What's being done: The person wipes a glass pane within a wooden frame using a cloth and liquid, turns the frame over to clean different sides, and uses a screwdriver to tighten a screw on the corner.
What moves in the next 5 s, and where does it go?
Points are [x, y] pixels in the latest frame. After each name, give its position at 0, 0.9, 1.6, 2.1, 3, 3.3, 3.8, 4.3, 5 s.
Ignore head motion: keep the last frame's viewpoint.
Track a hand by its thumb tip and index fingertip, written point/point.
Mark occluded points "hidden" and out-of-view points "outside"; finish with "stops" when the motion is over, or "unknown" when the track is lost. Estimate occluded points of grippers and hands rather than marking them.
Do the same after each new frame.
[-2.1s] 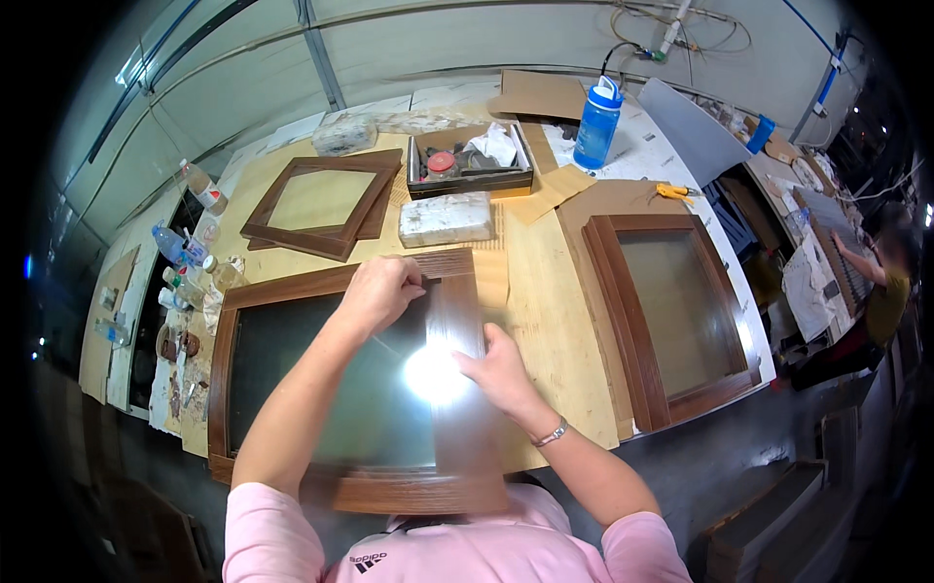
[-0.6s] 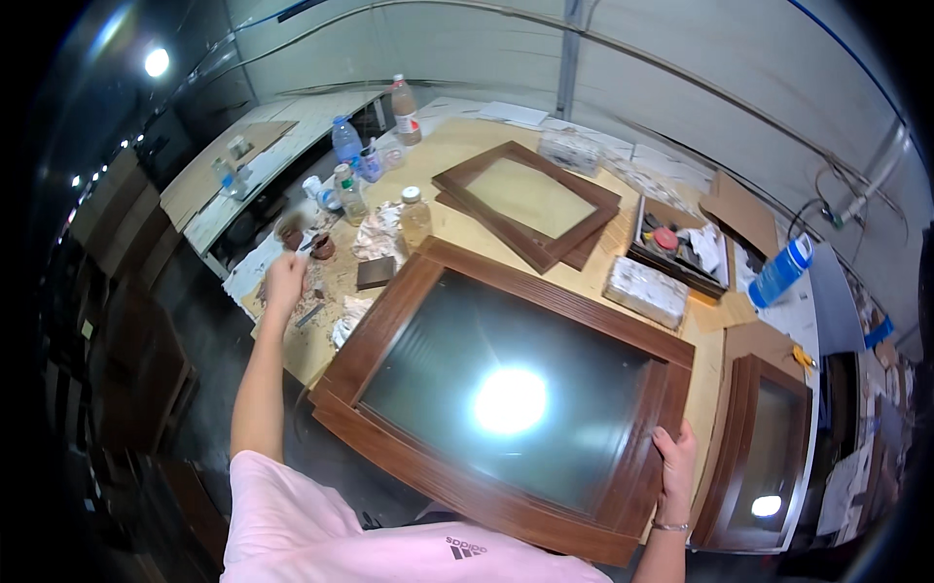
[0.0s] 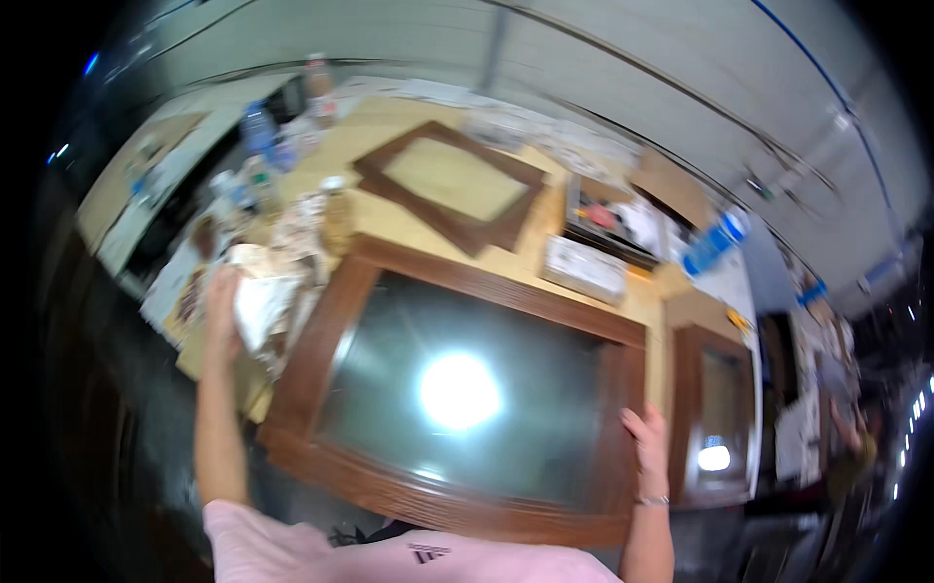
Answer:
brown wooden door frame with glass pane: [464, 391] [462, 393] [462, 395] [457, 393] [536, 282] [532, 283] [537, 305] [546, 308] [705, 413]
stained white cloth: [267, 303] [618, 386] [425, 309] [286, 323] [433, 333] [383, 387] [330, 419] [397, 442] [652, 390]
left hand: [236, 275]/[243, 277] [589, 449]/[615, 427] [395, 361]/[410, 341] [299, 315]/[290, 296] [471, 381]/[465, 340] [370, 426]/[382, 426] [334, 421]/[336, 404] [381, 414]/[403, 429] [671, 378]/[667, 383]
right hand: [622, 415]/[625, 392] [609, 405]/[604, 393] [624, 409]/[619, 400] [624, 389]/[620, 384] [747, 321]/[740, 311] [736, 328]/[730, 318] [714, 327]/[713, 324] [700, 352]/[701, 345] [723, 485]/[728, 489]

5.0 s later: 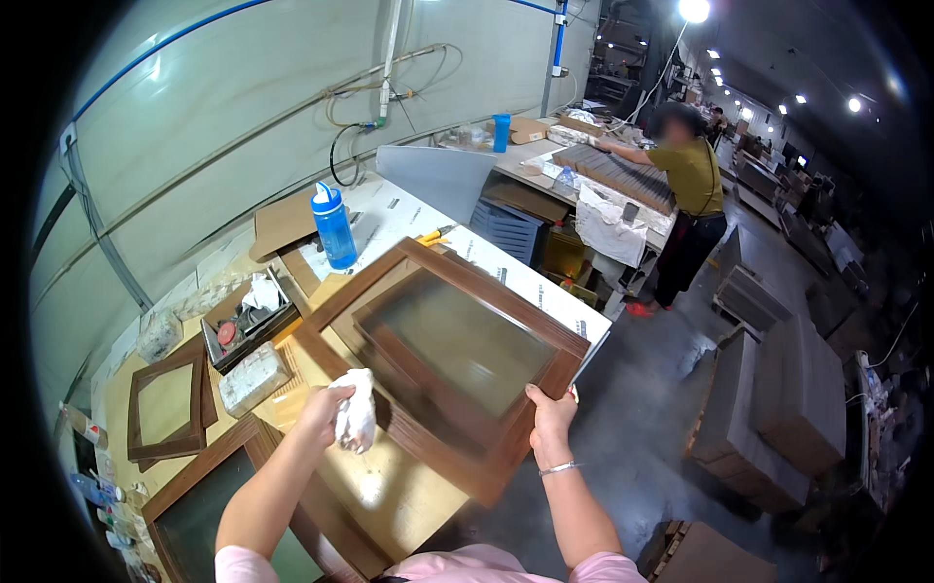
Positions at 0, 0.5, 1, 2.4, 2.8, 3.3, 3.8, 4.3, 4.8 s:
brown wooden door frame with glass pane: [438, 357] [465, 347] [463, 346] [455, 344] stops
brown wooden glass door frame with round hinge holes: [241, 525] [241, 525] [241, 525] [241, 525] [245, 544] [241, 538] [239, 536] [228, 545] [235, 546]
stained white cloth: [355, 408] [392, 375] [338, 373] [242, 554] [179, 549] [155, 576] [157, 544] stops
yellow utility knife: hidden hidden hidden hidden outside outside [207, 577] hidden hidden
left hand: [347, 389]/[356, 392] [392, 358]/[392, 361] [337, 348]/[343, 346] [253, 571]/[239, 545] [185, 561]/[164, 535] [160, 575]/[150, 566] outside/[199, 576] unknown
right hand: [524, 387]/[541, 377] [532, 367]/[547, 367] [544, 371]/[554, 378] [414, 519]/[407, 489] [328, 525]/[319, 485] [340, 514]/[324, 478] [338, 516]/[322, 480] [317, 546]/[296, 520] outside

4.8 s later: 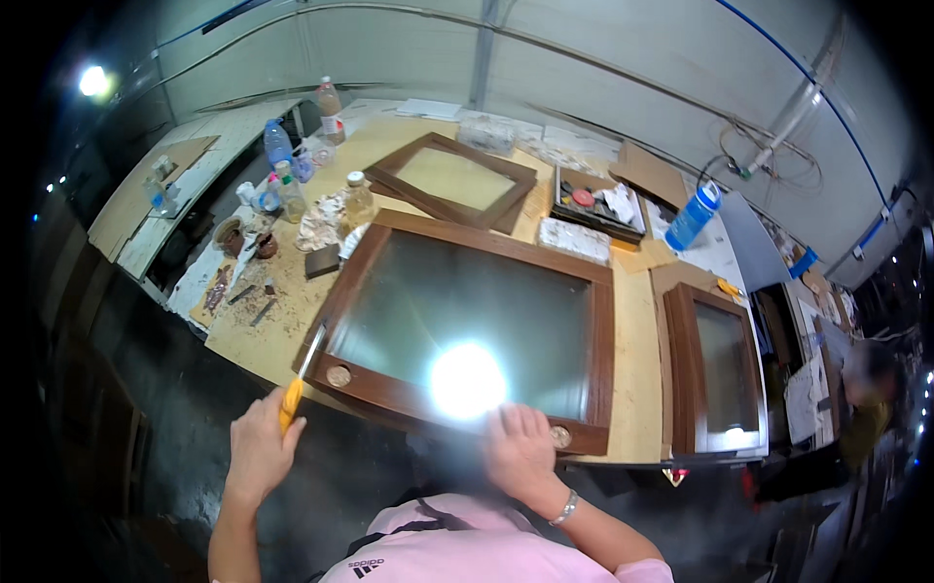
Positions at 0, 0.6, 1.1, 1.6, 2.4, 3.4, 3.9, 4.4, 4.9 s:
yellow utility knife: [293, 396] [346, 465] [262, 408] [303, 410] [385, 452] [379, 480] [326, 436] [418, 456] [395, 462]
left hand: [305, 432]/[290, 398] [359, 496]/[344, 461] [266, 435]/[257, 406] [289, 425]/[291, 395] [381, 481]/[386, 444] [364, 495]/[373, 464] [325, 451]/[317, 421] [404, 465]/[400, 447] [386, 477]/[392, 447]
right hand: [485, 441]/[491, 404] [456, 463]/[460, 416] [463, 430]/[466, 401] [467, 434]/[468, 397] [552, 445]/[541, 413] [561, 435]/[551, 405] stops

